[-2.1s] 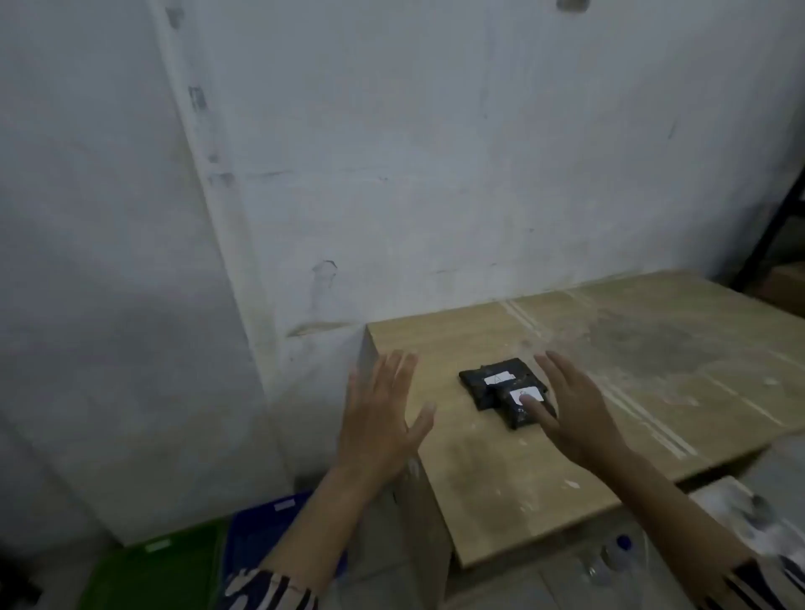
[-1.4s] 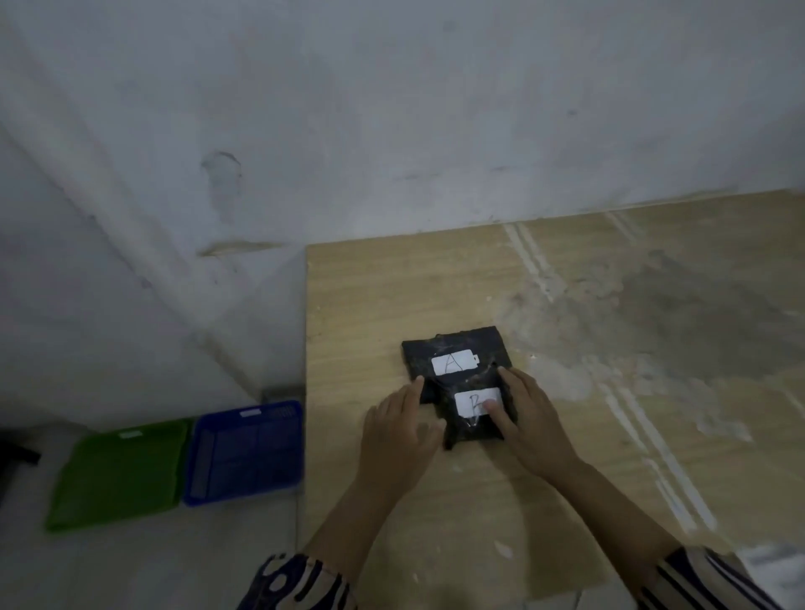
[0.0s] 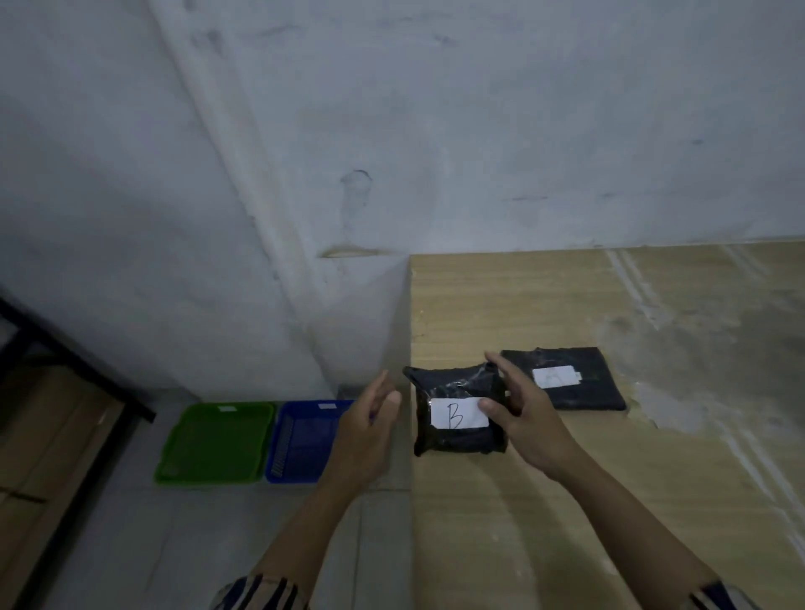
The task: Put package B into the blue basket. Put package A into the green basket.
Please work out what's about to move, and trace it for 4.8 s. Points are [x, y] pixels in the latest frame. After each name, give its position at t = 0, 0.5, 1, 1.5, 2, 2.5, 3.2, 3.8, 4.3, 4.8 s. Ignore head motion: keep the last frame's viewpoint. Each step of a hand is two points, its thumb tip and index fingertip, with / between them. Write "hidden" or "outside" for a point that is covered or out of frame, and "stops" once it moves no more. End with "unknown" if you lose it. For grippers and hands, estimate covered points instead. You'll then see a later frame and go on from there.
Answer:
small black package labeled B: [458, 410] [303, 402] [273, 362] [275, 398] [305, 430] stops
left hand: [397, 394]/[386, 365] [245, 400]/[237, 359] [239, 359]/[236, 331] [254, 393]/[255, 372] [282, 426]/[279, 409] [289, 433]/[281, 414] [282, 431]/[276, 413] [222, 379]/[221, 355] [188, 339]/[182, 296] [344, 334]/[328, 276]
right hand: [479, 399]/[481, 349] [319, 392]/[329, 348] [283, 353]/[294, 324] [282, 392]/[294, 371] [310, 425]/[318, 409] [312, 424]/[319, 421] [301, 426]/[309, 412] [251, 381]/[265, 361] [234, 341]/[257, 307] [405, 323]/[428, 279]

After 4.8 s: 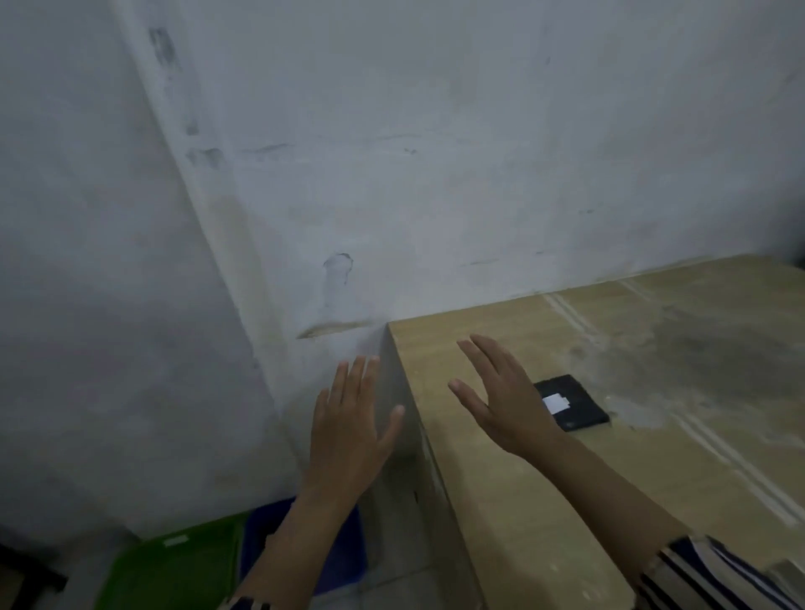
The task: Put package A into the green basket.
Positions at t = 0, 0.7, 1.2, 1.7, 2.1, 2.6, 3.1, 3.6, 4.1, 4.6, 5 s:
flat black package labeled A: [565, 404] [565, 404] [542, 411] [552, 379] [565, 336] [527, 341] [477, 363] [350, 403] [189, 477] [157, 482] [135, 542]
left hand: [398, 400]/[370, 350] [541, 409]/[513, 373] [541, 413]/[510, 386] [547, 381]/[506, 353] [549, 337]/[516, 299] [510, 345]/[470, 298] [446, 356]/[414, 315] [302, 410]/[268, 370] [130, 483]/[113, 443] [110, 496]/[98, 467] [83, 552]/[78, 526]
right hand: [452, 379]/[458, 338] [580, 383]/[580, 355] [573, 397]/[566, 377] [582, 365]/[578, 329] [589, 319]/[601, 291] [561, 331]/[559, 292] [509, 350]/[512, 304] [383, 386]/[391, 337] [217, 463]/[237, 413] [179, 468]/[197, 430] [151, 528]/[168, 492]

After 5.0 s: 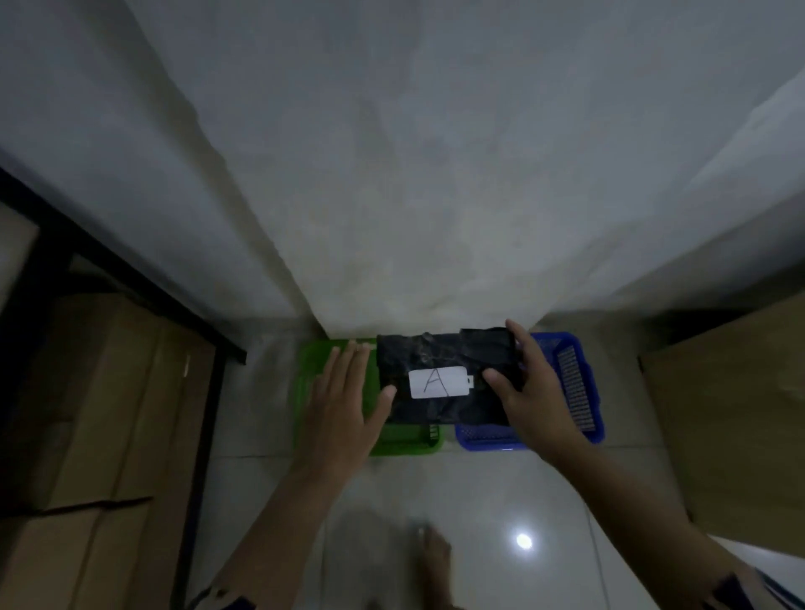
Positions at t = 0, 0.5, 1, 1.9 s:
flat black package labeled A: [447, 377] [363, 381] [349, 377] [346, 377]
left hand: [388, 380]/[361, 335] [339, 396]/[327, 367] [331, 385]/[317, 361] [334, 386]/[320, 368]
right hand: [485, 368]/[503, 316] [380, 377]/[392, 351] [362, 372]/[372, 352] [340, 386]/[360, 360]

